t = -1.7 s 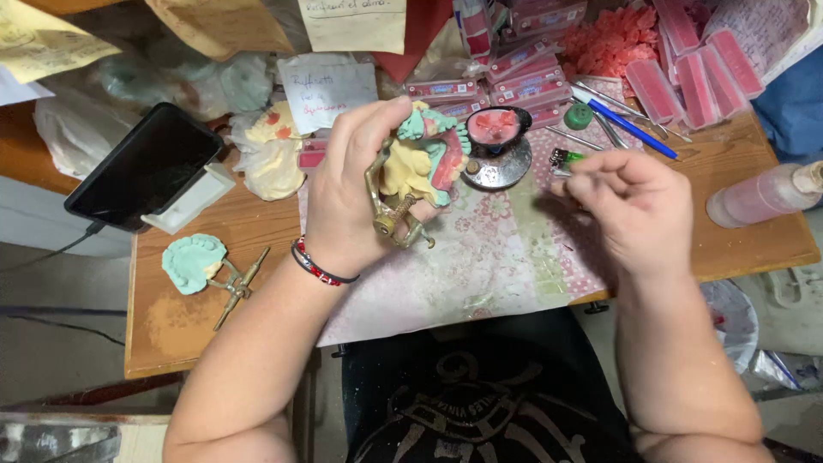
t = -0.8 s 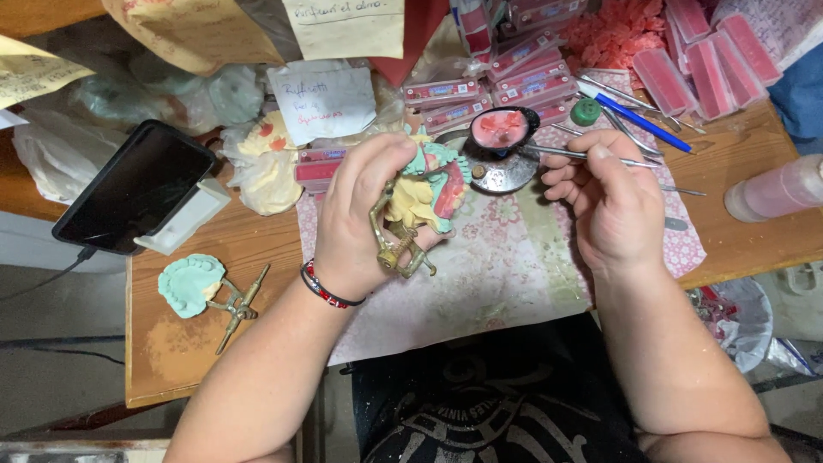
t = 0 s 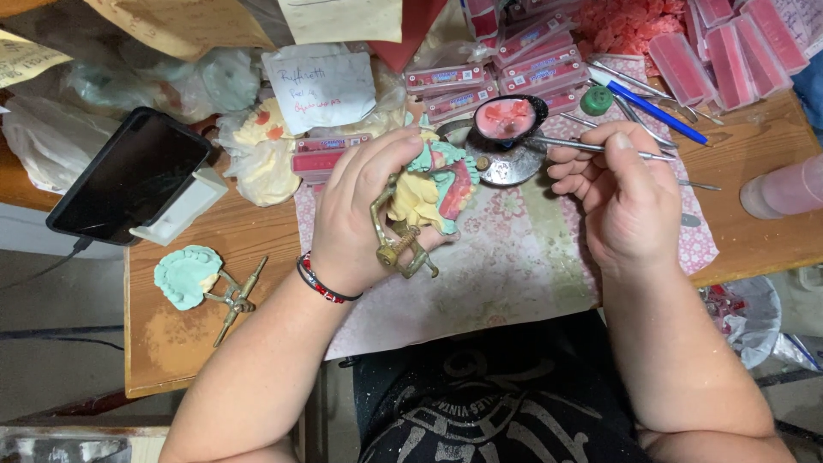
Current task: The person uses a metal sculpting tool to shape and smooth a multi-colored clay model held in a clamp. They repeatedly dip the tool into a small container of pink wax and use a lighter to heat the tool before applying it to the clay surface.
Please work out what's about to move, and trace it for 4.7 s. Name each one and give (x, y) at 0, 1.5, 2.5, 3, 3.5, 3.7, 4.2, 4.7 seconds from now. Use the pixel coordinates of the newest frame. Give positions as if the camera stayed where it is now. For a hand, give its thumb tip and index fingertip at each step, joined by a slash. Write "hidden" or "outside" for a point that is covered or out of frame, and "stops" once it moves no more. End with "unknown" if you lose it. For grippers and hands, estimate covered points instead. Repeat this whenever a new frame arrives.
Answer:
metal sculpting tool: (602, 148) (603, 160) (608, 138) (609, 139) (623, 144) (616, 144) (623, 145) (620, 151)
left hand: (445, 238)/(414, 146) (450, 251)/(412, 150) (454, 255)/(416, 158) (453, 254)/(416, 157) (452, 256)/(417, 156) (452, 255)/(420, 155) stops
right hand: (612, 136)/(589, 139) (628, 145)/(608, 152) (635, 123)/(615, 128) (637, 123)/(617, 131) (639, 139)/(627, 133) (624, 141)/(613, 131) (632, 142)/(619, 130) (634, 152)/(618, 142)

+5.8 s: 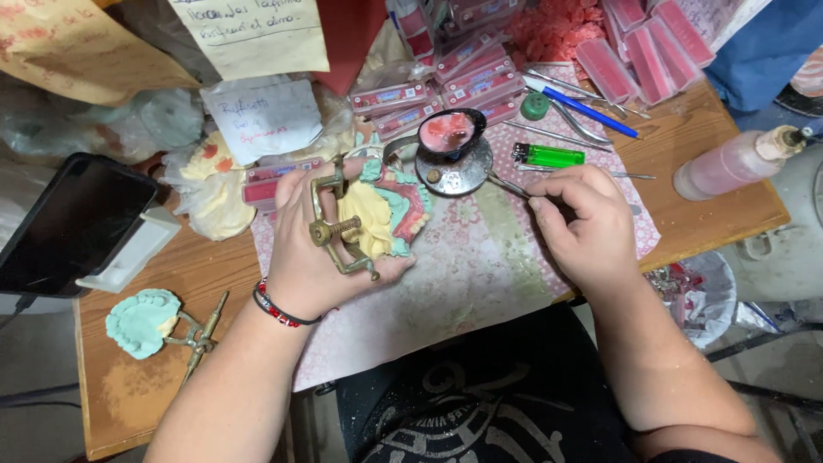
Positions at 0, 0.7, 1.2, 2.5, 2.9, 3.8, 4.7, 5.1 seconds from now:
right hand: (535, 195)/(532, 191) (541, 51)/(518, 35) (523, 68)/(520, 53) (522, 27)/(539, 31) (567, 46)/(537, 41) (585, 63)/(534, 57) outside (626, 116)/(625, 118)

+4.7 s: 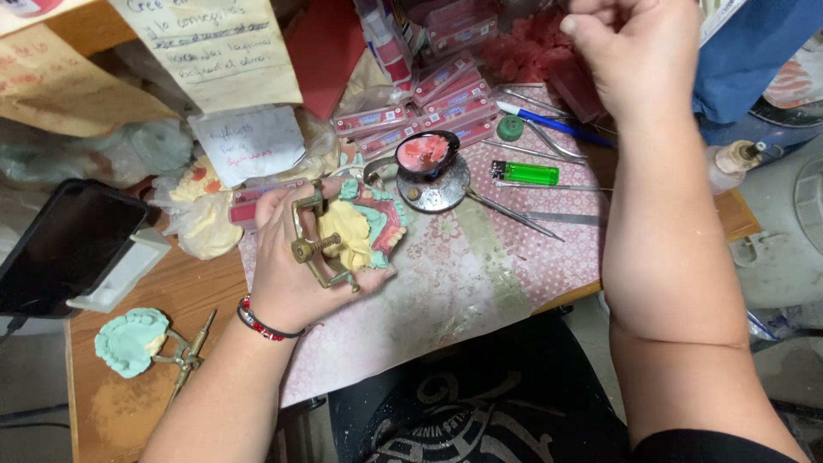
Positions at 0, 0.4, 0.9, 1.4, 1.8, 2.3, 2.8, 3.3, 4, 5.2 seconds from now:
dental model in brass articulator clamp: (347, 234) (347, 231) (340, 225) (324, 225) (299, 219) (294, 224) (311, 232) (333, 241) (346, 247) (350, 245)
metal sculpting tool: (512, 215) (512, 215) (519, 194) (529, 168) (503, 162) (513, 224) (520, 220) (519, 195) (508, 169) (500, 176)
round metal alcohol burner: (435, 186) (435, 186) (435, 186) (435, 186) (433, 187) (431, 214) stops
left hand: (392, 278)/(339, 192) (387, 277)/(332, 187) (381, 263)/(316, 183) (370, 252)/(299, 182) (349, 247)/(265, 173) (347, 254)/(248, 182) (342, 262)/(279, 188) (358, 273)/(311, 194) (368, 269)/(336, 199) (364, 254)/(341, 197)
right hand: (572, 25)/(573, 20) (592, 137)/(591, 138) (529, 218)/(506, 213) (505, 163)/(497, 173) (476, 161)/(481, 162) (489, 239)/(497, 233) (500, 216)/(493, 188) (511, 181)/(487, 189) (503, 170)/(496, 160) (499, 173)/(488, 166)

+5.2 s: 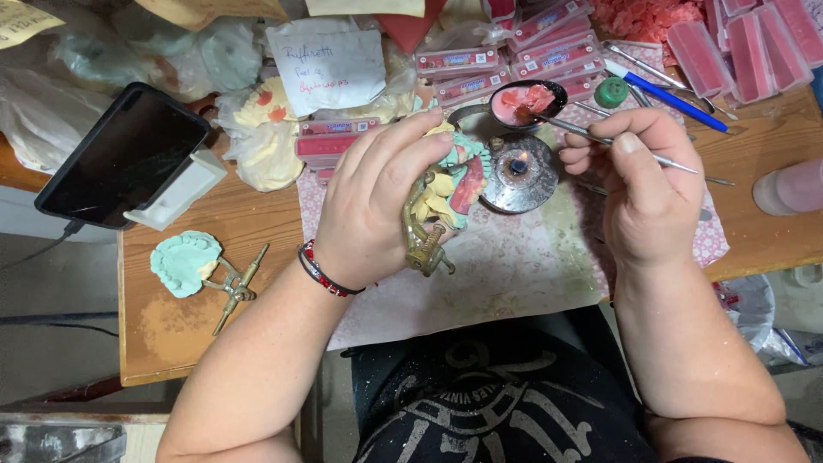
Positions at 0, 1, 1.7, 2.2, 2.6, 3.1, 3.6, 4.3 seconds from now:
metal sculpting tool: (610, 143) (576, 217) (576, 227) (636, 136) (620, 135) (584, 196) (586, 191) (587, 188)
left hand: (456, 208)/(443, 139) (463, 235)/(430, 142) (462, 236)/(424, 138) (463, 236)/(427, 137) (463, 239)/(429, 141) (469, 240)/(433, 131) (465, 245)/(432, 132) (460, 258)/(440, 133)
right hand: (617, 138)/(600, 129) (582, 226)/(567, 218) (586, 240)/(565, 228) (656, 124)/(629, 127) (631, 122)/(611, 125) (602, 193)/(585, 189) (601, 193)/(585, 185) (603, 188)/(583, 180)

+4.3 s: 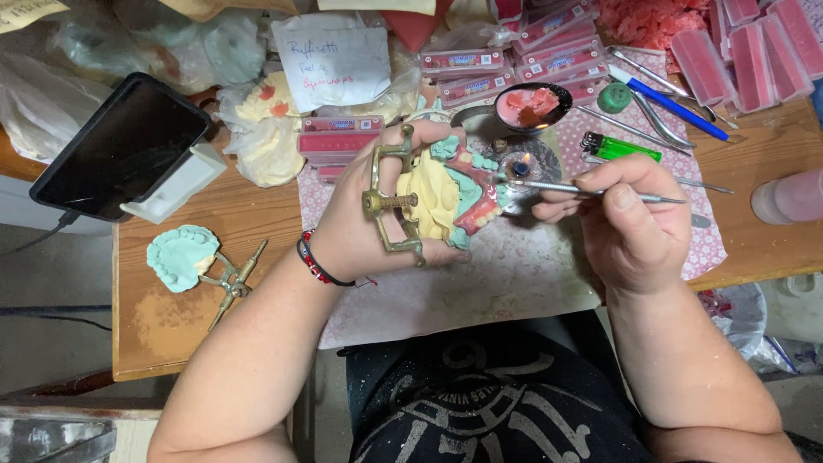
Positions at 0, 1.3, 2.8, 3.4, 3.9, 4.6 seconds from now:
metal sculpting tool: (592, 192) (649, 171) (596, 202) (592, 203) (589, 204) (645, 146)
left hand: (463, 258)/(448, 132) (460, 274)/(455, 123) (458, 264)/(448, 106) (456, 273)/(449, 111) (456, 270)/(452, 112) (467, 266)/(440, 105)
right hand: (608, 192)/(588, 183) (658, 166)/(640, 163) (617, 202)/(601, 195) (613, 203)/(596, 197) (608, 205)/(586, 198) (666, 135)/(628, 131)

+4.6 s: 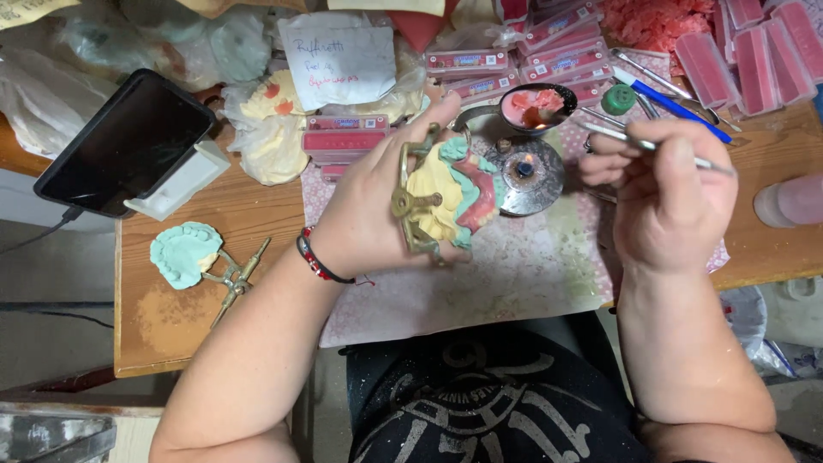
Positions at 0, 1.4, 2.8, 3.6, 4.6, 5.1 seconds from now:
dental model in brass articulator clamp: (442, 193) (453, 207) (453, 198) stops
metal sculpting tool: (648, 145) (560, 211) (637, 169) (621, 175) (564, 204) (570, 202)
left hand: (470, 264)/(444, 103) (458, 185)/(463, 141) (441, 176)/(459, 137) (461, 198)/(448, 135) (462, 213)/(456, 138) (460, 212)/(452, 138)
right hand: (670, 135)/(632, 131) (570, 224)/(549, 211) (653, 165)/(617, 158) (632, 170)/(602, 163) (574, 213)/(551, 197) (585, 211)/(563, 195)

